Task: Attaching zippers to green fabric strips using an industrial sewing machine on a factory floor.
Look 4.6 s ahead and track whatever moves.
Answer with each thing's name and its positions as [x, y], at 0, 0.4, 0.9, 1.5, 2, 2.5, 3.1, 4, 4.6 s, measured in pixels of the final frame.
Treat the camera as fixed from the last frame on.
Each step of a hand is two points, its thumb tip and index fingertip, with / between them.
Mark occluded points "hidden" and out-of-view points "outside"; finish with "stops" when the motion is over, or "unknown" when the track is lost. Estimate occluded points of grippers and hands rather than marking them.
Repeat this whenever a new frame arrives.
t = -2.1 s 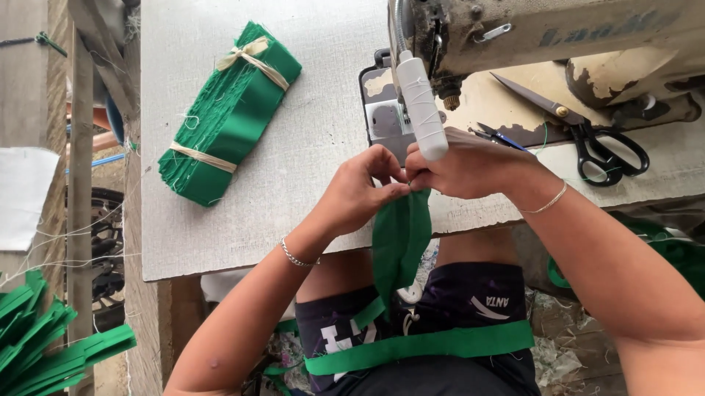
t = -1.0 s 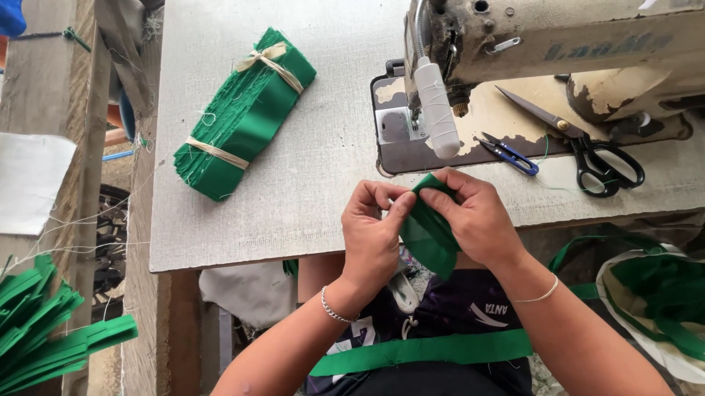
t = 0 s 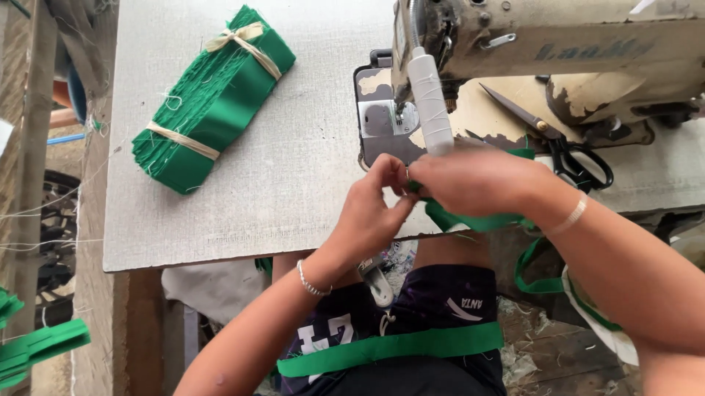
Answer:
green fabric strip with zipper: [474, 218] [497, 167] [492, 160] [488, 161] [495, 134] [493, 133] [489, 123] [438, 142] [420, 136]
left hand: [413, 196]/[406, 185] [381, 158]/[394, 162] [393, 167]/[395, 164] [385, 177]/[394, 162] [387, 154]/[399, 129] [397, 158]/[400, 129] [404, 154]/[402, 131] [415, 174]/[409, 143] [408, 168]/[399, 144]
right hand: [435, 187]/[441, 191] [402, 161]/[412, 156] [402, 157]/[411, 137] [417, 163]/[413, 163] [438, 133]/[432, 144] [454, 145]/[456, 164] [423, 143]/[412, 126] [415, 126]/[408, 117] [411, 125]/[402, 115]

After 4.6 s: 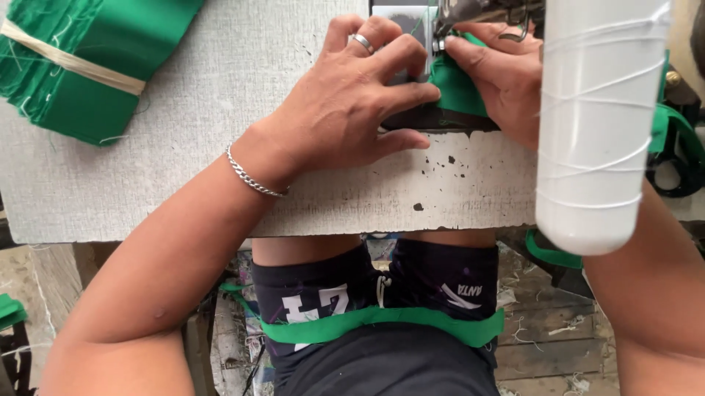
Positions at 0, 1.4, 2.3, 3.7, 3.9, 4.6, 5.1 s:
green fabric strip with zipper: [468, 86] [426, 173] [427, 161] [427, 183] [427, 177] [415, 105] [416, 110]
left hand: [440, 144]/[431, 97] [422, 151]/[432, 97] [424, 188]/[434, 137] [413, 196]/[435, 154] [411, 194]/[439, 150] [400, 152]/[416, 119] outside/[408, 394]
right hand: [454, 59]/[444, 38] [460, 143]/[455, 117] [438, 218]/[436, 173] [450, 238]/[428, 222] [450, 238]/[426, 219] [435, 185]/[412, 175] [434, 207]/[413, 193]

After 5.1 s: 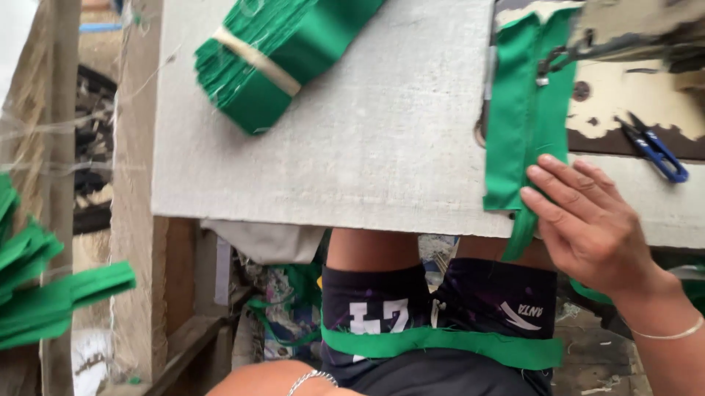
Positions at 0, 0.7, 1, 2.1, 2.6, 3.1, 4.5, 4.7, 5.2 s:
green fabric strip with zipper: [531, 121] [558, 126] [551, 128] [540, 80] [548, 60] [546, 39] [539, 23] [547, 17] [588, 66]
left hand: [587, 374]/[590, 325] [522, 227]/[545, 207] [520, 233]/[543, 210] [523, 192]/[548, 155] [520, 165]/[543, 123] [516, 148]/[537, 109] [527, 111]/[539, 71] [557, 135]/[540, 94] [542, 116]/[515, 90]
right hand: [538, 207]/[521, 193] [572, 224]/[563, 207] [543, 228]/[552, 205] [526, 183]/[549, 162] [528, 153]/[556, 117] [536, 135]/[546, 116] [530, 100]/[546, 83] [537, 100]/[549, 83] [604, 63]/[656, 86]

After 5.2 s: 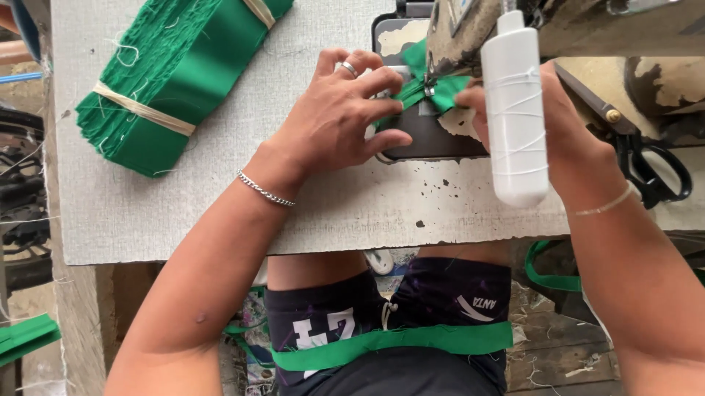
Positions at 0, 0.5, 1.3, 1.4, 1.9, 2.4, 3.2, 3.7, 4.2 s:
green fabric strip with zipper: [449, 88] [445, 87] [541, 83] [534, 81] [538, 78] [534, 81] [540, 87] stops
large black-handled scissors: [620, 123] [620, 123] [654, 127] [655, 125] [664, 146] stops
left hand: [415, 139]/[392, 115] [418, 129]/[413, 102] [422, 139]/[437, 107] [422, 140]/[429, 111] [418, 135]/[421, 110] [416, 130]/[421, 111] [422, 148]/[436, 115] [426, 144]/[422, 122] [422, 152]/[431, 125]
right hand: [468, 82]/[513, 100] [449, 125]/[436, 109] [661, 139]/[637, 114] [650, 137]/[633, 117] [429, 119]/[459, 129] [435, 109]/[449, 121] [456, 137]/[457, 131] [474, 120]/[473, 139] [476, 128]/[475, 142]

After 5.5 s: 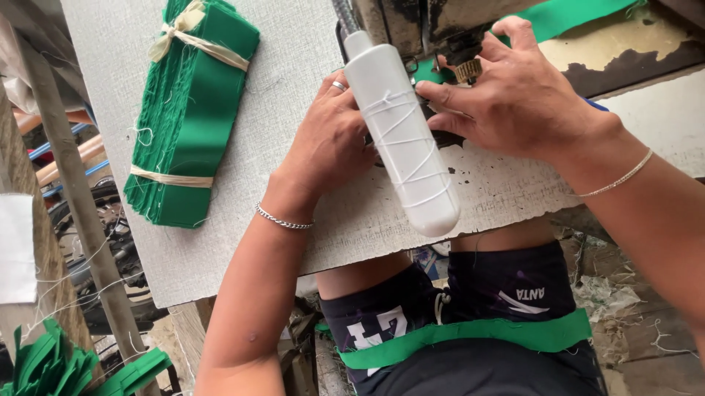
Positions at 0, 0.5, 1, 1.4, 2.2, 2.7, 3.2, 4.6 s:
green fabric strip with zipper: [529, 26] [500, 22] [313, 158] [288, 159] [348, 221] [389, 278] [382, 291] [392, 294]
blue thread snips: hidden [561, 93] [498, 159] [375, 187] [509, 122] [469, 167] [425, 216] [439, 269]
left hand: [380, 128]/[390, 120] [382, 94]/[386, 65] [377, 259]/[340, 220] [364, 246]/[337, 208] [345, 193]/[328, 170] [418, 265]/[408, 218] [375, 236]/[352, 199] [394, 248]/[388, 223]
right hand: [425, 120]/[421, 86] [520, 72]/[527, 54] [515, 151]/[507, 139] [407, 178]/[385, 160] [511, 112]/[530, 106] [493, 147]/[499, 140] [406, 200]/[409, 200] [418, 246]/[415, 205]

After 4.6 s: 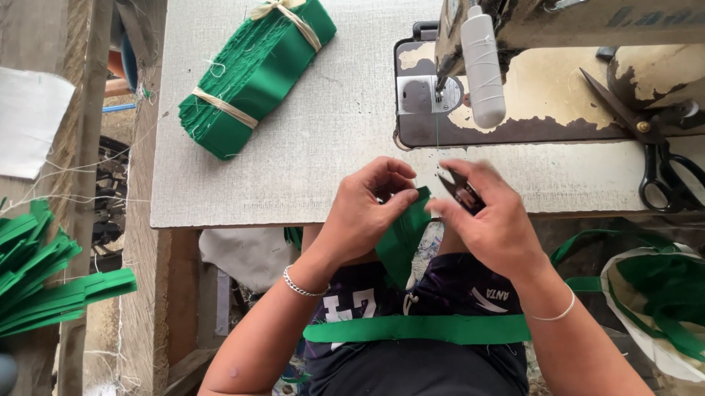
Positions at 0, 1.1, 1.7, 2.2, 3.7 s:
green fabric strip with zipper: [403, 233] [427, 209] [423, 235] [429, 231] [403, 193]
blue thread snips: [463, 190] [486, 190] [482, 203] [482, 219] [517, 130]
left hand: [415, 195]/[416, 176] [425, 191]/[431, 191] [413, 185]/[419, 201] [426, 195]/[429, 217] [373, 141]/[355, 134]
right hand: [435, 195]/[438, 167] [439, 207]/[449, 151] [448, 199]/[449, 202] [442, 216]/[440, 221] [505, 142]/[520, 118]

